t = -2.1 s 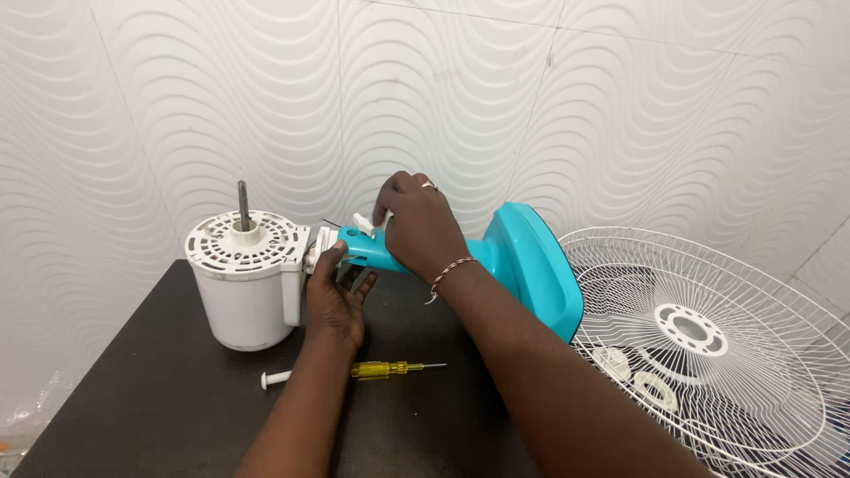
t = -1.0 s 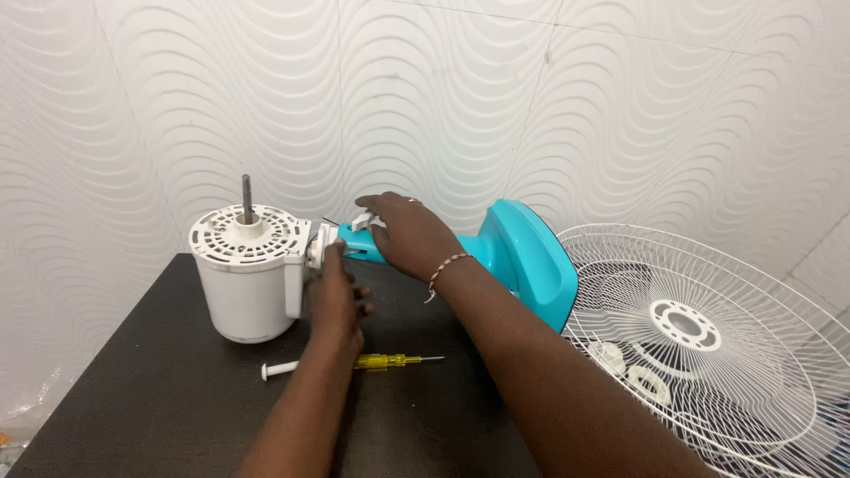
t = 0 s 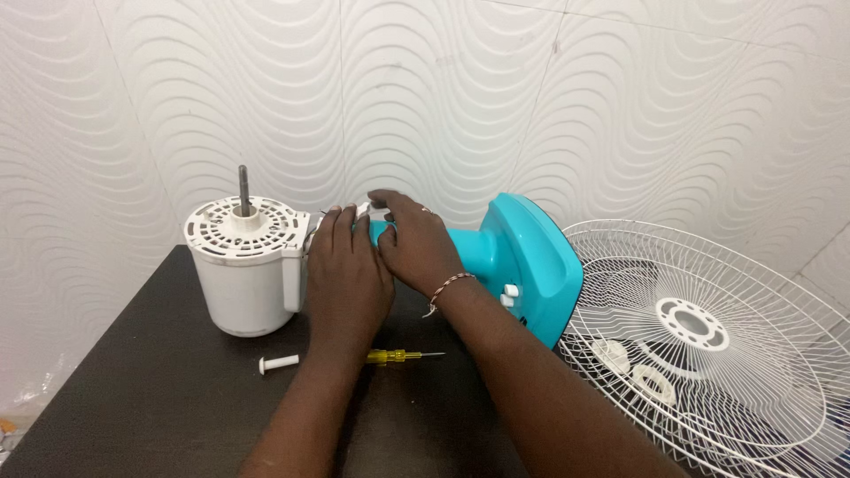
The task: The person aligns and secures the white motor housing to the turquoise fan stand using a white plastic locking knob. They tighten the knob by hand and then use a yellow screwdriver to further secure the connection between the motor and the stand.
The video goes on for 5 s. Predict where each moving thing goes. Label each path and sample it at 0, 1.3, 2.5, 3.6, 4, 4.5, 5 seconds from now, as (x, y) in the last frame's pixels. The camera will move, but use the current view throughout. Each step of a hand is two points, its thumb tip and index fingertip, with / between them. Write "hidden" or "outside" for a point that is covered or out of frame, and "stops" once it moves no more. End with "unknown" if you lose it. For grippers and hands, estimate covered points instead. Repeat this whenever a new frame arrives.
left hand: (376, 246)/(361, 214) (383, 256)/(350, 214) (388, 265)/(363, 224) stops
right hand: (389, 231)/(375, 197) (394, 232)/(382, 211) (388, 240)/(366, 185) (387, 245)/(368, 191) stops

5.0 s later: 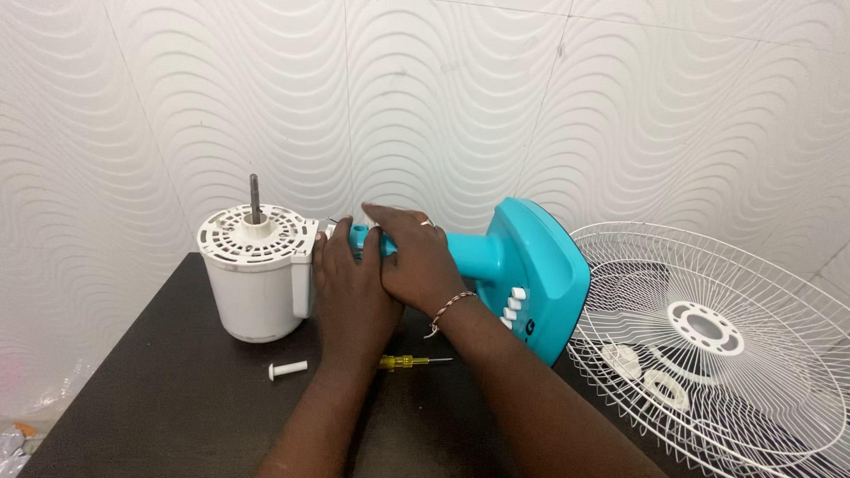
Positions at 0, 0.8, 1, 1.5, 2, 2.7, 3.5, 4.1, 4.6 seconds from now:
turquoise fan stand with white motor housing: (405, 248) (408, 249) (411, 248) (430, 250) stops
left hand: (400, 268)/(368, 225) (399, 263)/(365, 224) (397, 260)/(362, 224) (385, 259)/(376, 224) (373, 234)/(377, 218) (385, 233)/(378, 224) (357, 232)/(371, 208) (379, 232)/(387, 208) (369, 234)/(374, 204)
right hand: (392, 255)/(366, 204) (394, 260)/(373, 210) (394, 257)/(381, 217) (408, 269)/(397, 230) (397, 287)/(392, 239) (399, 286)/(386, 244) stops

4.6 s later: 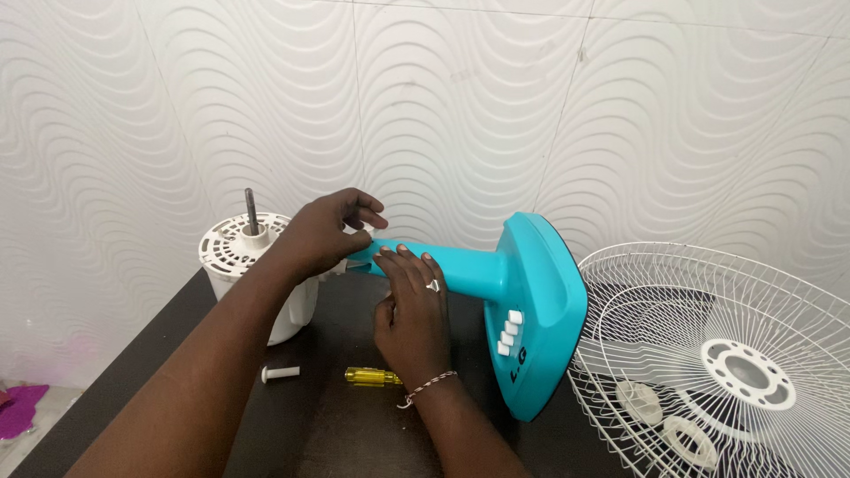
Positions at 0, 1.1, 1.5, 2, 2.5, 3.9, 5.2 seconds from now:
left hand: (365, 242)/(374, 212) (383, 235)/(369, 224) (351, 235)/(376, 215) (379, 231)/(377, 226) (374, 235)/(376, 208) (368, 243)/(370, 215) (356, 231)/(367, 211)

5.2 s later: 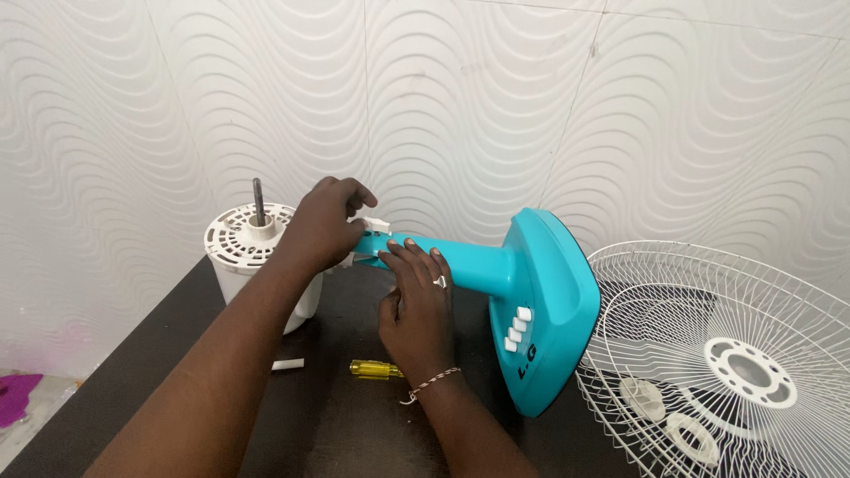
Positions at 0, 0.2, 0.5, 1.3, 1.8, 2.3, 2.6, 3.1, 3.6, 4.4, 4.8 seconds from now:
turquoise fan stand with white motor housing: (428, 258) (428, 258) (426, 257) (422, 259) (416, 261) (416, 261) (416, 261) (409, 259) (407, 253) (394, 282) (378, 313)
white plastic locking knob: (375, 224) (376, 224) (373, 219) (367, 225) (361, 224) (353, 223) (343, 254) (326, 305) stops
left hand: (360, 226)/(371, 205) (372, 234)/(380, 219) (376, 230)/(384, 209) (341, 218)/(360, 200) (350, 209)/(359, 203) (347, 207)/(356, 198) (348, 210)/(359, 202) (338, 215)/(357, 200) (289, 222)/(257, 175) (209, 328)/(218, 298) (177, 415)/(188, 388)
right hand: (396, 291)/(384, 253) (397, 290)/(384, 254) (397, 288)/(383, 252) (380, 230)/(387, 208) (359, 223)/(391, 241) (358, 229)/(376, 224) (367, 221)/(381, 226) (358, 268)/(391, 241) (374, 275)/(398, 235) (363, 314)/(381, 256) (351, 352)/(359, 275)

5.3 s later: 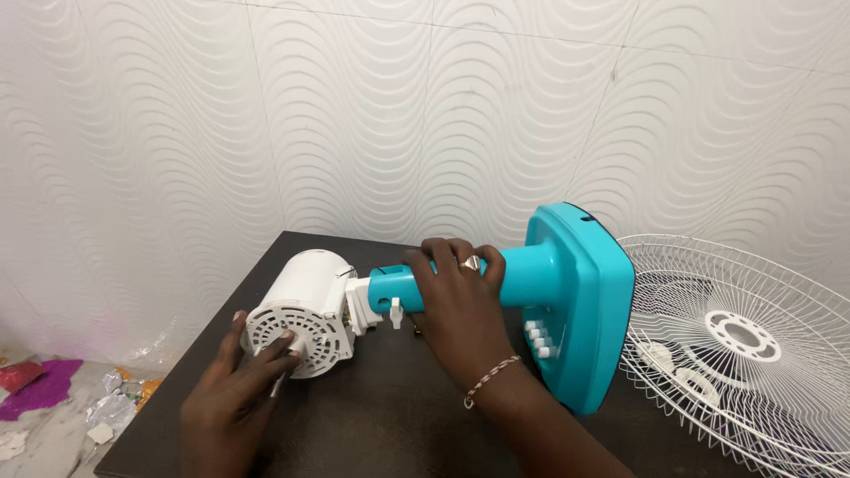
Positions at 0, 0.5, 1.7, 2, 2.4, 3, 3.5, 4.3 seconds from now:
turquoise fan stand with white motor housing: (438, 284) (441, 297) (438, 277) (441, 294) (434, 305) (442, 309) (442, 311) (388, 329)
left hand: (288, 372)/(295, 351) (288, 378)/(295, 356) (305, 390)/(307, 354) (303, 374)/(306, 348) (293, 371)/(295, 350) (293, 375)/(280, 350) (277, 345)/(262, 329) (268, 279)/(275, 276)
right hand: (413, 313)/(405, 257) (418, 323)/(404, 281) (426, 316)/(411, 263) (416, 329)/(414, 274) (407, 343)/(414, 267) (611, 228)/(611, 214) (620, 333)/(585, 299) (527, 425)/(542, 364)

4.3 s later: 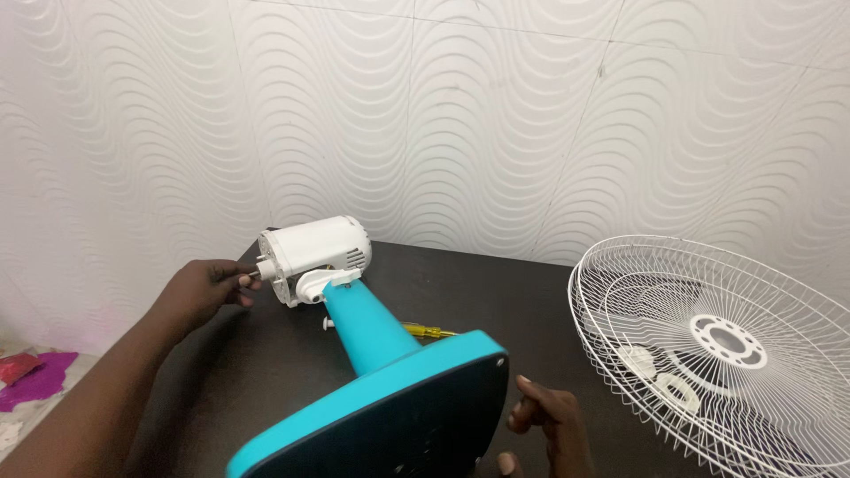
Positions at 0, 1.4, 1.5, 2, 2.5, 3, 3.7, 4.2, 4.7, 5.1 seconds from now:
turquoise fan stand with white motor housing: (365, 332) (379, 337) (377, 338) (348, 335) (309, 325) (316, 316) (336, 300) (345, 287) (337, 293) (340, 298)
left hand: (247, 278)/(255, 275) (209, 407)/(210, 379) (199, 410)/(197, 379) (139, 427)/(125, 383) (84, 414)/(57, 365) (130, 309)/(111, 283) (263, 347)/(184, 297) (266, 331)/(171, 295) (428, 313)/(428, 285) (425, 308)/(428, 289)
right hand: (506, 437)/(524, 372) (352, 233)/(372, 214) (355, 233)/(371, 214) (362, 232)/(371, 218) (385, 238)/(408, 217) (431, 259)/(464, 251) (466, 287)/(516, 283) (468, 285)/(518, 282) (472, 282)/(519, 277) (475, 281)/(519, 276)

